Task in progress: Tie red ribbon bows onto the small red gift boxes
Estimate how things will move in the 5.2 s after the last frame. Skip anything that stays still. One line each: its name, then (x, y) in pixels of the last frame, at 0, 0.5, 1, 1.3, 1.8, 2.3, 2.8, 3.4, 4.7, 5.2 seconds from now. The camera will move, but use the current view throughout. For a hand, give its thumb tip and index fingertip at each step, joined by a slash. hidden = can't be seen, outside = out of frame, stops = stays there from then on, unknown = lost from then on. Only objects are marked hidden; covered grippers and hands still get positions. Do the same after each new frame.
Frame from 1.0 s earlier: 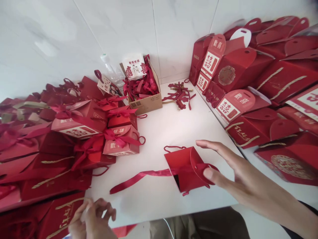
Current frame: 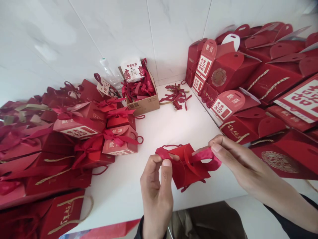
small red gift box with cord handles: (187, 167) (197, 171) (197, 171) (195, 171) (199, 173) (192, 165) (193, 168) (188, 161) (180, 159) (181, 163)
red satin ribbon: (196, 157) (184, 168) (180, 156) (195, 162) (182, 177) (206, 145) (205, 132) (206, 113) (192, 146) (193, 154)
left hand: (168, 157)/(175, 162) (194, 165)/(198, 164) (183, 152)/(189, 171) (181, 151)/(192, 157) (195, 162)/(188, 153) (177, 152)/(171, 140) (170, 133)/(165, 124) (167, 134)/(163, 123) (161, 163)/(166, 162) (163, 160)/(164, 162)
right hand: (209, 146)/(213, 159) (185, 162)/(174, 161) (193, 150)/(184, 144) (204, 140)/(205, 152) (189, 173)/(168, 159) (204, 125)/(205, 130) (201, 105)/(209, 122) (202, 103)/(213, 122) (201, 142)/(197, 150) (195, 157)/(198, 165)

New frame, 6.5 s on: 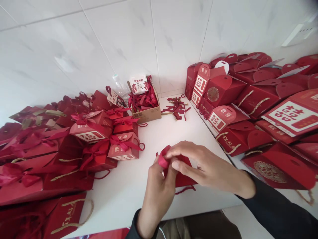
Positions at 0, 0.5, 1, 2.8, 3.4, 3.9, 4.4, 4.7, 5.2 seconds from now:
red satin ribbon: (164, 161) (170, 167) (163, 166) (174, 171) (180, 173) (183, 176) (183, 176) (182, 174) (186, 172)
left hand: (177, 160)/(181, 164) (185, 166)/(185, 171) (170, 164)/(181, 159) (168, 171)/(169, 173) (171, 180)/(170, 184) (168, 181)/(167, 182) (168, 178)/(170, 184) (156, 172)/(164, 164) (167, 158)/(165, 148)
right hand: (173, 164)/(168, 161) (191, 173)/(191, 178) (184, 157)/(177, 163) (194, 159)/(195, 162) (203, 161)/(203, 164) (207, 166)/(207, 172) (207, 168)/(202, 170) (209, 161)/(203, 160) (207, 170)/(204, 168)

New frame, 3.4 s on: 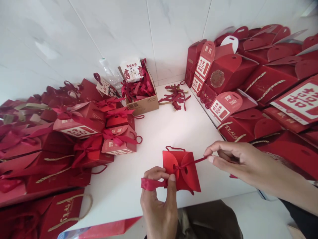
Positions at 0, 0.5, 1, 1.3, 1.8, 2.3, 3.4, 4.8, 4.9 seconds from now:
red satin ribbon: (179, 168) (182, 170) (182, 171) (181, 169) (186, 168) (183, 166) (182, 170) (181, 176) (181, 176)
left hand: (169, 175)/(169, 179) (166, 176)/(165, 177) (165, 175)/(168, 180) (153, 170)/(161, 160) (165, 153)/(163, 142) (166, 140)/(169, 130) (179, 178)/(177, 164) (177, 174)/(179, 177) (177, 175)/(179, 177)
right hand: (204, 155)/(203, 156) (208, 159)/(208, 164) (208, 161)/(203, 163) (211, 154)/(204, 153) (209, 165)/(205, 163) (210, 133)/(201, 134) (192, 172)/(187, 174) (197, 171)/(194, 174) (197, 169)/(190, 163)

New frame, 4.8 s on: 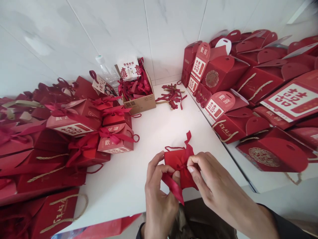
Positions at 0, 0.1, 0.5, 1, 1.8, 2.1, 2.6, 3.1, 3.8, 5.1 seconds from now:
small red gift box with cord handles: (180, 169) (181, 169) (182, 172) (183, 175) (185, 176) (186, 177) (184, 176) (183, 176) (181, 179) (182, 176)
red satin ribbon: (178, 172) (178, 172) (177, 176) (177, 174) (181, 172) (178, 162) (177, 159) (178, 172) (177, 171) (178, 169)
left hand: (174, 170)/(176, 173) (174, 171)/(175, 173) (170, 171)/(171, 177) (133, 168)/(115, 161) (162, 173)/(166, 171) (173, 159)/(166, 149) (168, 160)/(171, 162) (152, 163)/(153, 163) (170, 173)/(168, 158) (164, 173)/(176, 165)
right hand: (193, 166)/(190, 169) (193, 165)/(186, 159) (196, 162)/(194, 165) (199, 161)/(191, 154) (201, 162)/(193, 162) (195, 161)/(187, 161) (187, 162)/(179, 156) (192, 160)/(189, 164) (181, 166)/(172, 168) (186, 167)/(181, 171)

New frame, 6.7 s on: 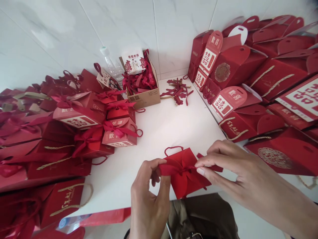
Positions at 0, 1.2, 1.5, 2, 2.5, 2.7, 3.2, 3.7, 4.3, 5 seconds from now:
small red gift box with cord handles: (185, 173) (188, 172) (186, 172) (189, 172) (188, 173) (188, 173) (186, 173) (190, 178) (190, 179) (188, 173)
red satin ribbon: (184, 170) (178, 164) (178, 165) (182, 163) (183, 165) (180, 165) (181, 166) (181, 166) (180, 161) (177, 167)
left hand: (164, 169)/(166, 165) (171, 162)/(179, 168) (173, 156)/(180, 168) (169, 160)/(182, 160) (180, 159)/(184, 163) (176, 157)/(179, 165) (175, 154)/(176, 160) (190, 165)/(189, 163) (182, 155)/(182, 166) (185, 166)/(180, 158)
right hand: (200, 164)/(197, 168) (195, 161)/(187, 161) (192, 166)/(184, 171) (204, 156)/(198, 158) (196, 170)/(194, 174) (199, 164)/(191, 168) (193, 170)/(189, 174) (187, 164)/(180, 166) (187, 159)/(180, 159) (188, 168)/(173, 152)

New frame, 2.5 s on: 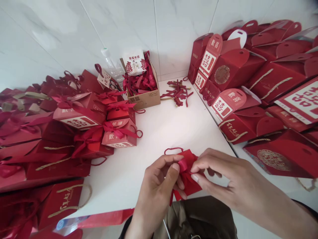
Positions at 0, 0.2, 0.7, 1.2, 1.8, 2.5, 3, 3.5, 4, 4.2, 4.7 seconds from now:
small red gift box with cord handles: (188, 175) (188, 175) (186, 175) (190, 180) (190, 181) (188, 175) (184, 174) stops
red satin ribbon: (183, 167) (180, 166) (181, 168) (181, 168) (180, 162) (177, 169) (179, 166) (179, 169) (180, 169) (177, 171) (179, 172)
left hand: (180, 161)/(184, 165) (176, 159)/(179, 167) (175, 155)/(176, 161) (190, 166)/(189, 164) (182, 156)/(182, 167) (185, 167)/(180, 159) (171, 170)/(180, 166) (168, 173)/(169, 172) (168, 174)/(170, 181) (169, 177)/(171, 182) (172, 180)/(172, 182)
right hand: (196, 172)/(194, 175) (198, 166)/(191, 170) (193, 171)/(189, 176) (187, 165)/(180, 167) (188, 161)/(180, 160) (188, 170)/(173, 154) (184, 168)/(174, 156) (183, 167)/(182, 172) (189, 160)/(188, 165) (194, 157)/(192, 161) (193, 158)/(190, 158)

